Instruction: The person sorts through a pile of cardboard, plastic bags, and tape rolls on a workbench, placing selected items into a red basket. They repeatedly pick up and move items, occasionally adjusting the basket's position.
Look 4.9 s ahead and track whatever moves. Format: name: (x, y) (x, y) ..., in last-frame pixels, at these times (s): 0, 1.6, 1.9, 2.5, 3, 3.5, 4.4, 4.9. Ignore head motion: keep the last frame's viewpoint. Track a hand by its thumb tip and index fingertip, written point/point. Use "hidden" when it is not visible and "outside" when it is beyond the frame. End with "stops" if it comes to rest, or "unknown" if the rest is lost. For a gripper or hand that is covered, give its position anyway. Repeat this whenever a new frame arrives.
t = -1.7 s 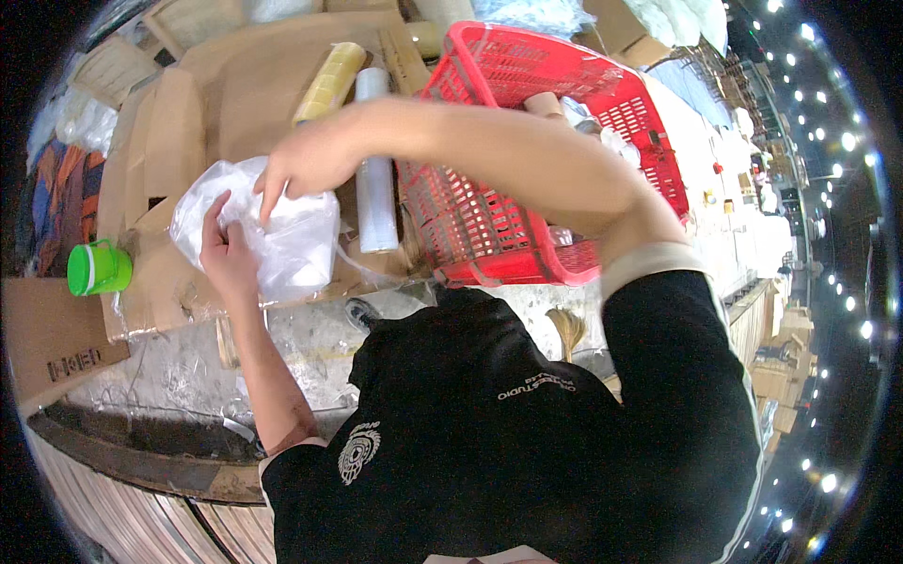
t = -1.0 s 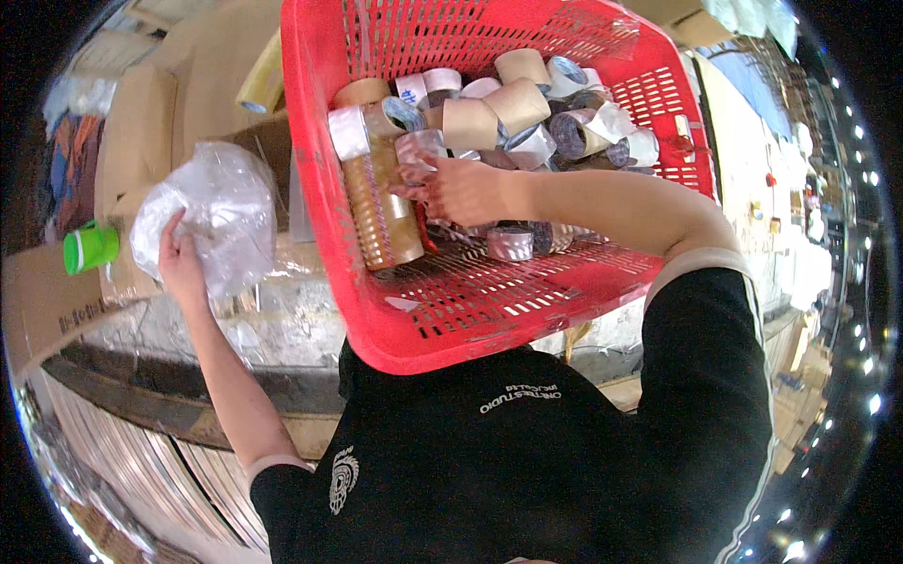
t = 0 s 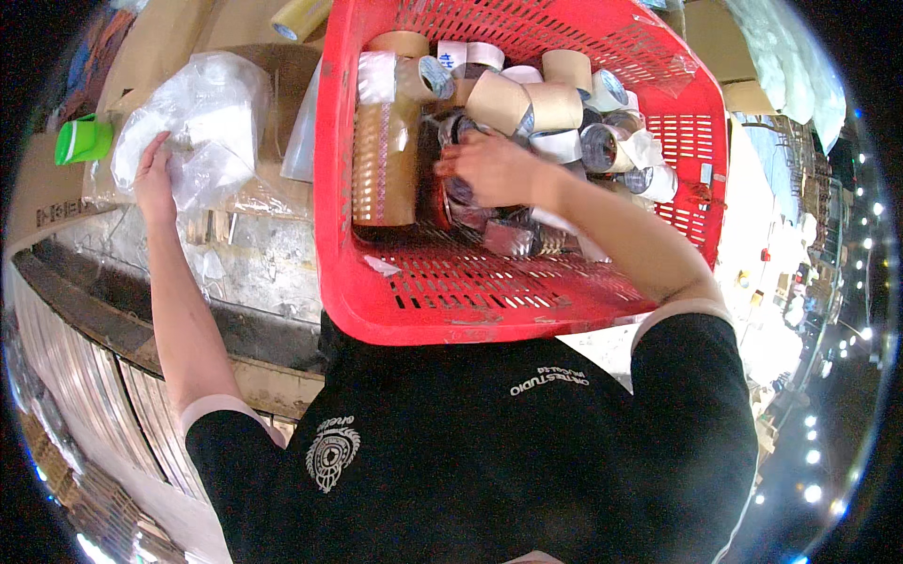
white translucent plastic bag: (195, 130) (197, 111) (196, 104) (198, 97) (195, 92) (182, 78) (185, 80) (208, 77)
long sleeve of yellow tape rolls: (385, 158) (385, 158) (385, 158) (394, 165) (479, 153) (721, 105) (275, 92) (282, 90)
left hand: (165, 150)/(165, 132) (168, 137)/(171, 116) (171, 134)/(174, 112) (177, 129)/(180, 110) (177, 121)/(183, 106) (156, 109)/(164, 95) (179, 148)/(180, 126) (214, 152)/(211, 127)
right hand: (471, 190)/(447, 178) (610, 166)/(608, 144) (413, 121)/(403, 131) (378, 120)/(365, 123) (484, 76)/(440, 124) (703, 44)/(661, 26) (244, 81)/(266, 68) (468, 28)/(491, 35)

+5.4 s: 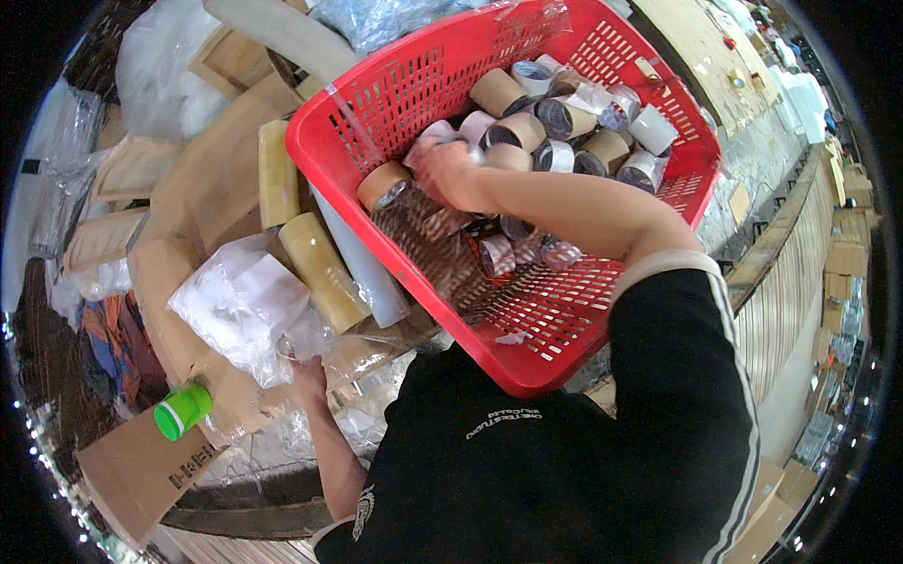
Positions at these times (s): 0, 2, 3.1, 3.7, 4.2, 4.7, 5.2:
white translucent plastic bag: (247, 307) (256, 308) (238, 433) (259, 345) (293, 340) (293, 379) (303, 371)
yellowish packing tape roll: (384, 186) hidden (253, 281) (263, 276) (272, 271) stops
left hand: (317, 359)/(290, 349) (311, 348)/(302, 340) (210, 450)/(223, 454) (225, 351)/(243, 370) (298, 350)/(312, 356) (273, 389)/(274, 386) (275, 391)/(280, 386)
right hand: (437, 188)/(428, 175) (458, 228)/(440, 202) (271, 304)/(260, 294) (507, 40)/(513, 18) (526, 106)/(526, 94) (477, 124)/(469, 117) (512, 160)/(514, 165)

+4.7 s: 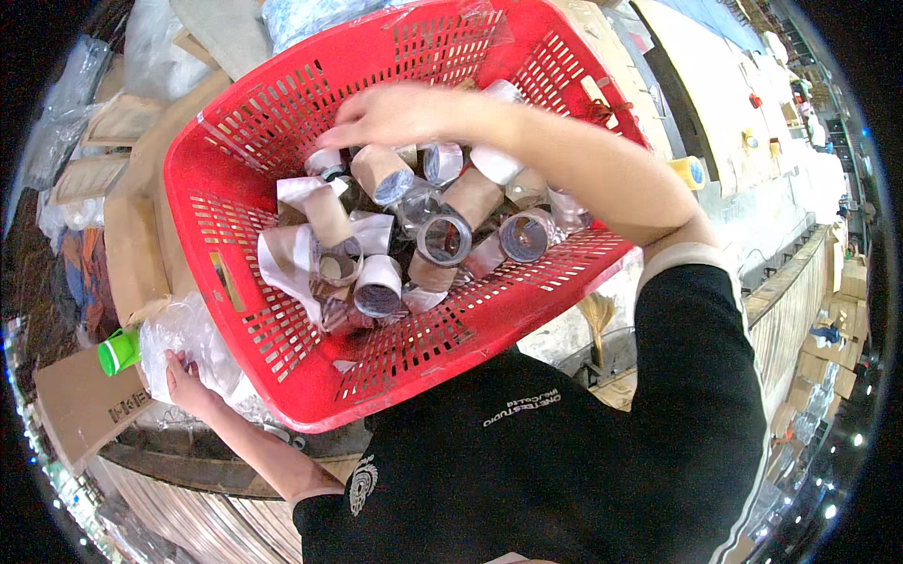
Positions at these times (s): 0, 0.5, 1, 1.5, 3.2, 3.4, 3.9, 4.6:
white translucent plastic bag: (186, 348) (195, 343) (196, 353) (196, 357) (170, 356) (168, 320) (178, 355) (172, 351)
left hand: (167, 353)/(173, 350) (167, 355)/(177, 351) (165, 373)/(175, 368) (166, 372)/(173, 364) (121, 351)/(131, 353) (125, 359)/(132, 352) (177, 374)/(175, 370) (176, 366)/(181, 364)
right hand: (327, 149)/(349, 133) (402, 180)/(421, 183) (388, 166)/(403, 159) (402, 149)/(408, 127) (387, 17)/(415, 12) (471, 91)/(482, 78) (445, 104)/(445, 102) (471, 112)/(474, 107)

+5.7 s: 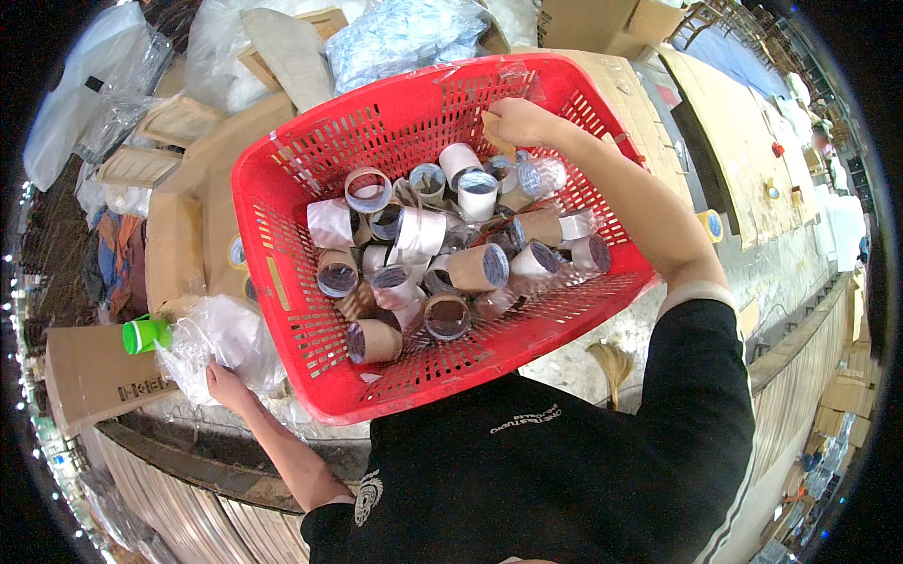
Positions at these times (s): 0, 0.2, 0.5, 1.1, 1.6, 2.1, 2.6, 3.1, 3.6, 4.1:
small brown paper packet: (497, 133) (484, 151) (446, 153) outside (458, 16) (449, 39) (442, 58) stops
left hand: (210, 359)/(219, 355) (212, 359)/(218, 353) (215, 361)/(218, 357) (217, 360)/(230, 362) (226, 366)/(219, 359) (229, 375)/(219, 370) (221, 371)/(217, 367) (219, 383)/(216, 378) (221, 381)/(217, 374) (223, 371)/(223, 364)
right hand: (489, 129)/(496, 129) (472, 137)/(477, 140) (464, 147)/(458, 138) outside (520, 100)/(529, 99) (512, 199)/(522, 171) (420, 164)/(432, 169) (446, 158)/(447, 168) (463, 184)/(449, 162) (515, 226)/(513, 215)

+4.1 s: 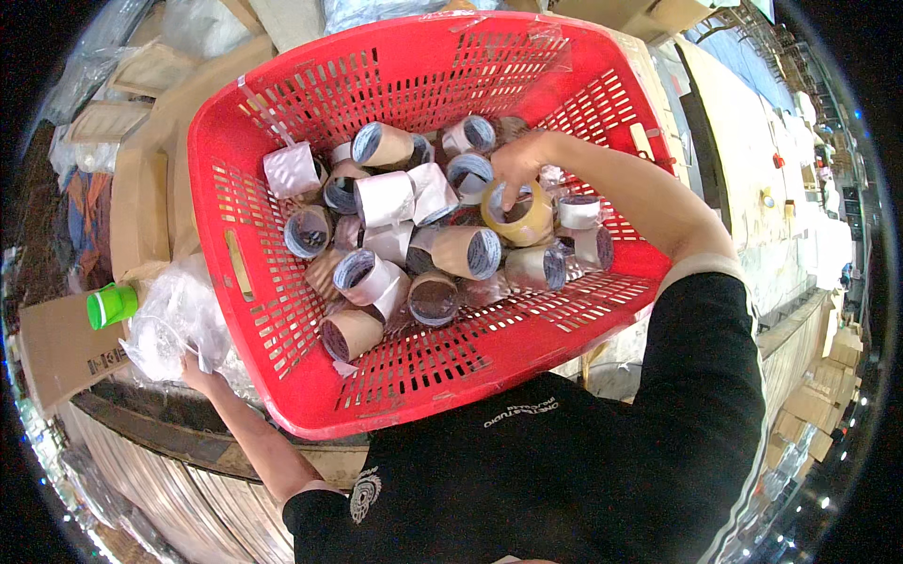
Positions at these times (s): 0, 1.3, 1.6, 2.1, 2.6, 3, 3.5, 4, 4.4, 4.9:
white translucent plastic bag: (176, 320) (171, 300) (162, 292) (156, 281) (147, 286) (144, 293) (149, 295) (156, 288) (149, 280) (149, 342)
thin yellow tape roll: (516, 211) (510, 210) (468, 241) (470, 245) (205, 206) (166, 231) (211, 193) (231, 137) stops
wide yellow tape roll: hidden (437, 153) (295, 152) (350, 200) (39, 242) (156, 231) (193, 197) (196, 190) stops
strip of clear tape: hidden hidden (380, 194) hidden hidden hidden (203, 186) (244, 171) (130, 185) (109, 236)
left hand: (187, 347)/(187, 338) (174, 316)/(186, 320) (166, 309)/(175, 313) (165, 294)/(174, 300) (159, 301)/(168, 307) (158, 312)/(165, 316) (161, 317)/(163, 318) (168, 313)/(168, 315) (159, 299)/(166, 307) (77, 360)/(84, 353)
right hand: (514, 202)/(513, 188) (533, 184)/(495, 154) (522, 196)/(449, 117) (494, 216)/(477, 164) (119, 177)/(97, 92) (183, 201)/(189, 193) (231, 172)/(232, 157) (265, 176)/(289, 162) (146, 195)/(140, 184) (108, 318)/(107, 310)

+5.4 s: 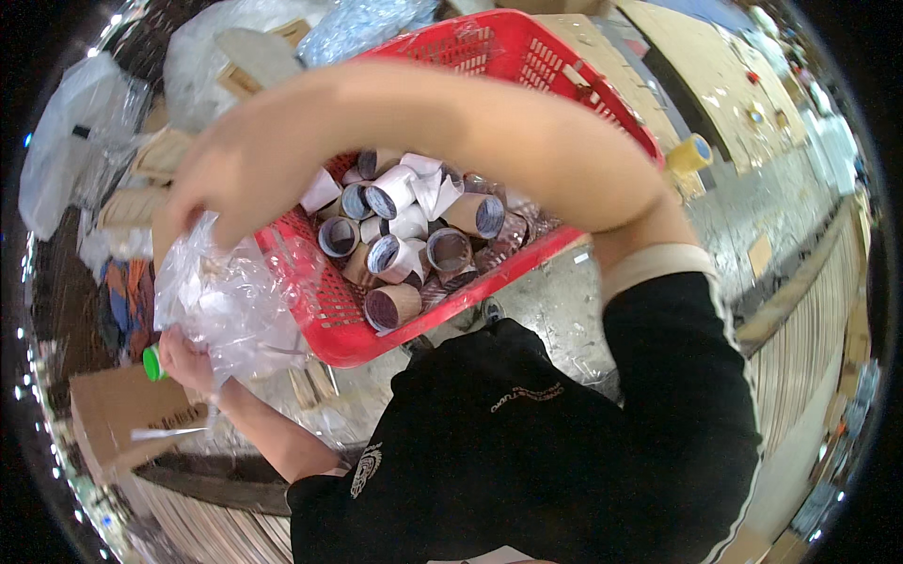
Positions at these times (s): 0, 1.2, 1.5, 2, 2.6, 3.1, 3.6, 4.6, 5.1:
white translucent plastic bag: (229, 303) (245, 294) (247, 288) (251, 270) (251, 262) (248, 255) (244, 251) (212, 294) (195, 333)
bunch of crumpled plastic, white mask and tape roll: hidden (494, 164) (495, 158) (514, 134) (470, 156) (519, 139) (505, 45) (345, 88) (191, 181)
left hand: (179, 324)/(187, 335) (246, 314)/(225, 329) (237, 307)/(213, 314) (230, 293)/(211, 295) (232, 285)/(214, 281) (229, 274)/(209, 271) (222, 268)/(203, 263) (272, 235)/(218, 189) (286, 244)/(235, 198)
right hand: (236, 252)/(203, 238) (497, 199)/(489, 192) (504, 140)/(475, 123) (534, 104)/(526, 91) (496, 118)/(491, 98) (535, 115)/(525, 107) (524, 24)/(535, 13) (364, 32)/(354, 28) (173, 127)/(168, 112)

